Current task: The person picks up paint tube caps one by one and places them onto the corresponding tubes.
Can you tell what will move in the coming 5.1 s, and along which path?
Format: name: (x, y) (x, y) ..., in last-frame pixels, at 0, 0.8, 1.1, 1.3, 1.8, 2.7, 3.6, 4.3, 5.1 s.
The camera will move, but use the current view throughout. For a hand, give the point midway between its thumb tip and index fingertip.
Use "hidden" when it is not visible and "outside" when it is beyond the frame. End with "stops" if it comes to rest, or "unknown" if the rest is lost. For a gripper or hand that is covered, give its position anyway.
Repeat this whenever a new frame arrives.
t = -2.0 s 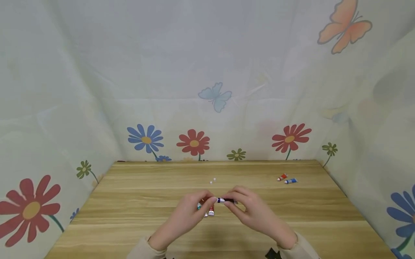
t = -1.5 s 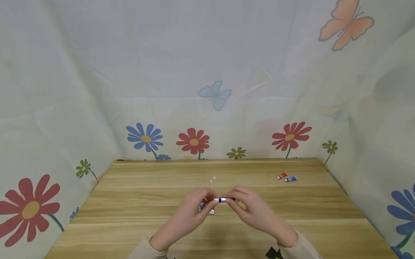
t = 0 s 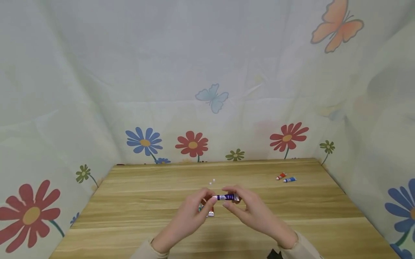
purple paint tube: (226, 197) (224, 201) (223, 198) (222, 198) (222, 200) (223, 204) stops
right hand: (219, 195) (225, 201) (224, 198) (225, 199) (224, 200) (226, 203) (223, 207) (221, 209) (223, 205)

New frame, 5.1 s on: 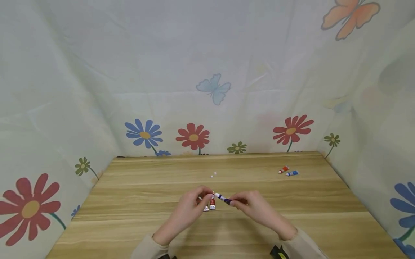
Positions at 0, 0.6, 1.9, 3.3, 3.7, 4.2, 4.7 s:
small white cap: (216, 194) (224, 198) (228, 194) stops
left hand: (210, 193) (208, 193) (202, 198) (198, 174) (203, 174) (209, 174) (209, 177)
right hand: (225, 201) (228, 199) (225, 199) (276, 175) (287, 175) stops

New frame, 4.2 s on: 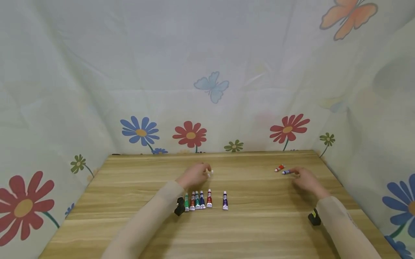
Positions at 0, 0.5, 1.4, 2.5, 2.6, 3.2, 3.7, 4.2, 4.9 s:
light blue paint tube: (288, 172) (286, 171) (288, 170) (299, 159) (300, 154) (281, 129) (271, 133) (266, 148) (259, 173)
small white cap: (209, 175) (209, 174) (188, 177) (178, 160) (176, 154) (181, 134) (194, 133) (194, 148) (196, 170)
left hand: (206, 173) (206, 175) (185, 176) (175, 159) (174, 153) (179, 134) (191, 135) (191, 148) (193, 169)
right hand: (285, 175) (283, 176) (282, 170) (292, 160) (292, 155) (273, 132) (261, 136) (256, 150) (248, 171)

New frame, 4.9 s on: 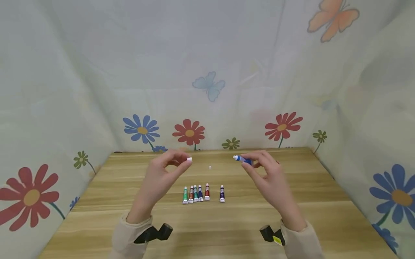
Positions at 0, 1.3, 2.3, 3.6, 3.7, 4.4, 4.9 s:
light blue paint tube: (243, 160) (225, 181) (222, 183) (220, 188) stops
small white cap: (189, 159) (213, 180) (211, 182) (210, 187) (210, 187) (205, 183) (206, 185)
left hand: (188, 160) (210, 180) (209, 182) (210, 187) (210, 187) (205, 183) (206, 184)
right hand: (237, 161) (220, 182) (217, 183) (215, 186) (215, 186) stops

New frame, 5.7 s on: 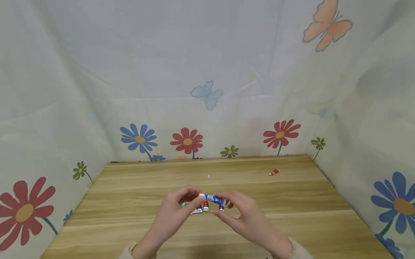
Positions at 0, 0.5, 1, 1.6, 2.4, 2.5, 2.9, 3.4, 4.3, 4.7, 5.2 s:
light blue paint tube: (215, 199) (215, 202) (218, 204) (215, 204) (220, 205) (220, 205) (219, 198) (220, 188) (214, 192) (213, 193) (212, 197)
small white cap: (202, 196) (203, 199) (208, 202) (207, 200) (209, 202) (209, 201) (212, 191) (216, 178) (214, 185) (213, 186) hidden
left hand: (202, 195) (203, 197) (208, 201) (205, 197) (208, 200) (208, 199) (210, 189) (213, 176) (211, 183) (210, 184) (210, 189)
right hand: (211, 201) (210, 203) (214, 203) (210, 203) (214, 199) (215, 199) (216, 195) (218, 192) (211, 196) (210, 196) (210, 199)

